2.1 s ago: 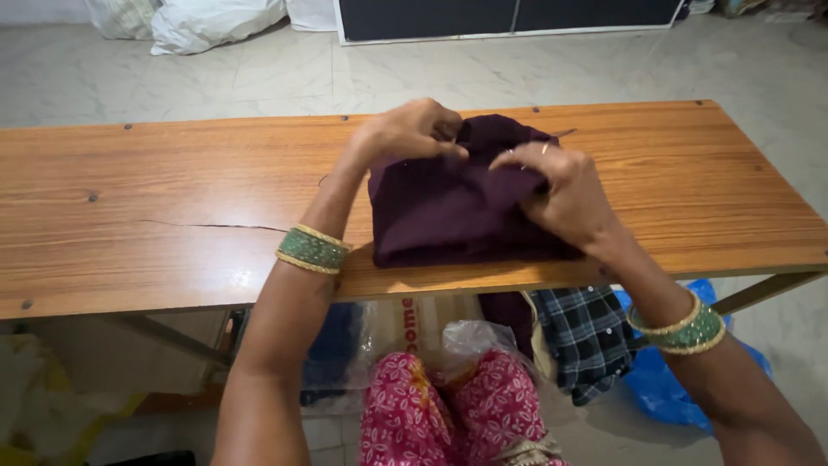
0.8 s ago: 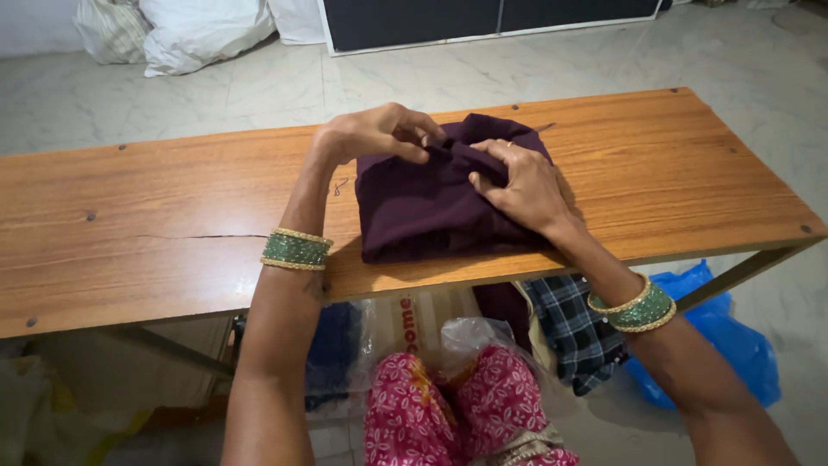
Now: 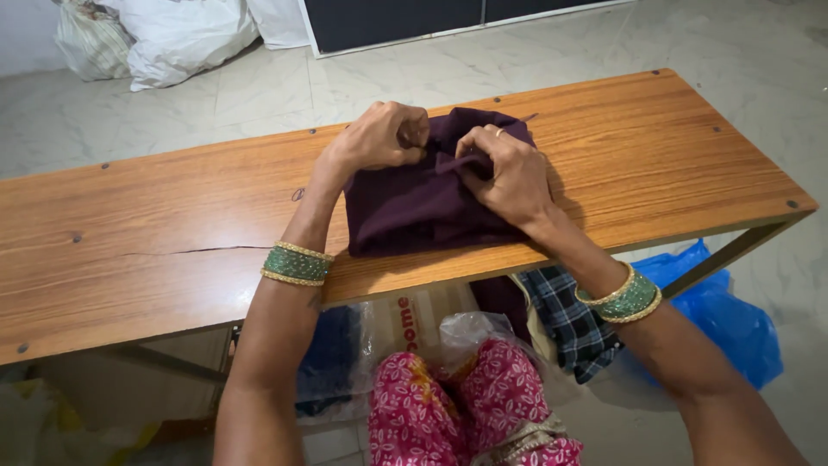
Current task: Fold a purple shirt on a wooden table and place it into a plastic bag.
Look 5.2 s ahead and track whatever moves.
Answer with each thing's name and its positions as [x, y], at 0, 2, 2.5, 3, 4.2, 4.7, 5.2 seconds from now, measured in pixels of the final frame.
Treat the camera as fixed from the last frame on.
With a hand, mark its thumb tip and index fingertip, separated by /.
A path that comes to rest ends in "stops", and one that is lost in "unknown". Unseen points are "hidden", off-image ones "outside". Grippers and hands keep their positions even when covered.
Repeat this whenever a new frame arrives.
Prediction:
purple shirt: [437, 189] [425, 159] [411, 173] [397, 170] [384, 190] stops
clear plastic bag with printed lettering: hidden hidden hidden hidden [485, 325] [463, 318] [358, 372]
right hand: [461, 171]/[463, 155] [522, 144]/[509, 120] [543, 153]/[534, 140] [543, 154]/[537, 150] unknown

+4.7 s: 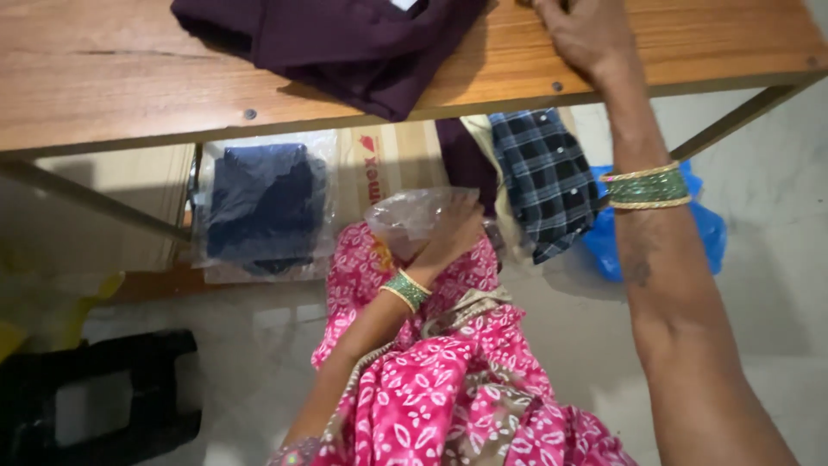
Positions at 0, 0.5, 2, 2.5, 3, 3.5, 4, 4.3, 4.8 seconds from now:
purple shirt: [339, 41] [339, 41] outside [584, 5] stops
clear plastic bag with printed lettering: [420, 217] [302, 260] [64, 111] [171, 49] [283, 53] [330, 106] [345, 71] [322, 68] [309, 36]
left hand: [477, 223]/[476, 209] [356, 218]/[359, 211] outside outside [390, 65]/outside [313, 9]/outside outside outside outside

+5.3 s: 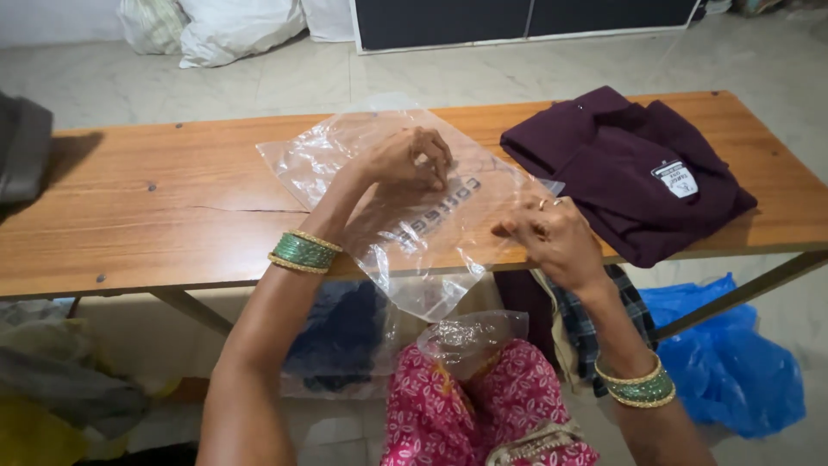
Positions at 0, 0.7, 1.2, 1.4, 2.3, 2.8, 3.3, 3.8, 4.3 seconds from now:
purple shirt: [629, 171] [629, 171] [629, 171] [629, 171] [629, 171] [645, 169] [626, 170] [611, 158] [655, 184]
clear plastic bag with printed lettering: [408, 205] [397, 202] [397, 200] [395, 198] [401, 177] [409, 163] [402, 172] [403, 168] [417, 180]
left hand: [437, 188]/[445, 180] [443, 213]/[462, 179] [489, 206]/[502, 188] [491, 225]/[500, 180] [503, 198]/[502, 174] [536, 205]/[566, 173] [541, 219]/[591, 191] [525, 168]/[519, 141] [520, 192]/[523, 164]
right hand: [501, 226]/[500, 227] [499, 234]/[501, 199] [491, 244]/[497, 189] [492, 244]/[498, 193] [698, 137]/[697, 141] [677, 162]/[695, 155] [603, 171]/[610, 101] [582, 223]/[576, 140] [756, 173]/[701, 134]

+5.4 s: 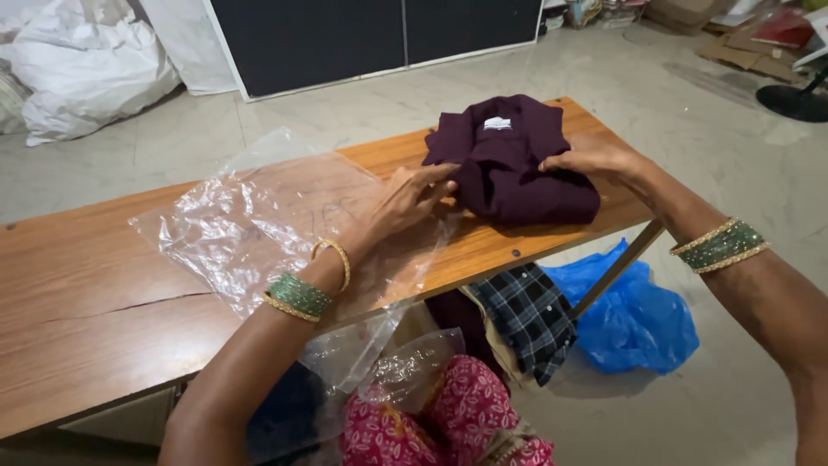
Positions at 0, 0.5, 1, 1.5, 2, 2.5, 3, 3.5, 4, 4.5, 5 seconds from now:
purple shirt: [511, 163] [474, 147] [475, 155] [571, 225] [545, 300] [488, 291] [378, 217] [377, 230] [308, 228] [340, 256] [328, 257]
clear plastic bag with printed lettering: [295, 246] [290, 235] [310, 239] [306, 250] [341, 237] [375, 253] [350, 237] [316, 217] [329, 214] [342, 252] [330, 277]
left hand: [454, 188]/[459, 165] [480, 235]/[485, 170] [447, 198]/[442, 186] [411, 242]/[405, 223] [417, 193]/[413, 189] [492, 190]/[494, 172] [498, 211]/[508, 192] [164, 117]/[161, 96] [267, 149]/[264, 141] [310, 163]/[299, 145] [399, 314]/[367, 222]
right hand: [539, 169]/[541, 146] [494, 142]/[485, 116] [488, 163]/[479, 129] [595, 238]/[590, 208] [605, 313]/[586, 273] [516, 290]/[491, 248] [423, 226]/[415, 203] [394, 227]/[381, 197] [339, 218]/[321, 177] [371, 222]/[372, 177] [391, 231]/[381, 187]

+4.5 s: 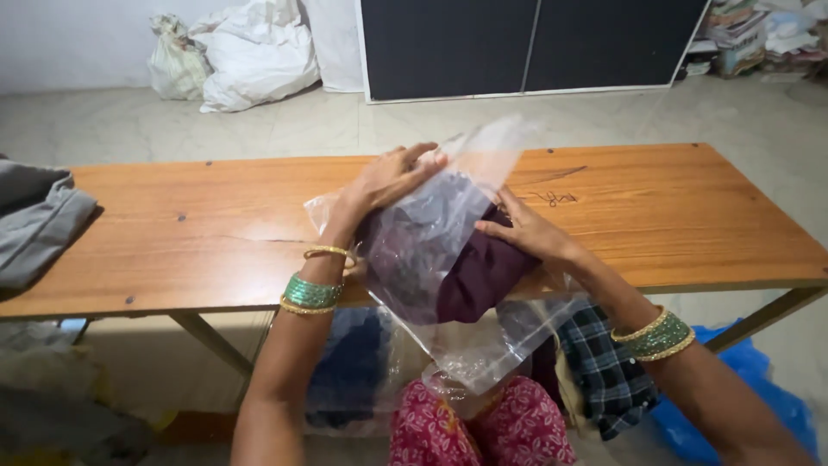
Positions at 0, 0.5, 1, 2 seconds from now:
purple shirt: [442, 246] [433, 241] [464, 249] [471, 250]
clear plastic bag with printed lettering: [440, 246] [426, 264] [456, 260] [465, 251]
left hand: [437, 160]/[428, 143] [486, 310]/[476, 221] [476, 343]/[501, 292] [379, 298]/[383, 301]
right hand: [477, 222]/[485, 184] [494, 234]/[493, 194] [499, 366]/[498, 316] [628, 312]/[658, 253]

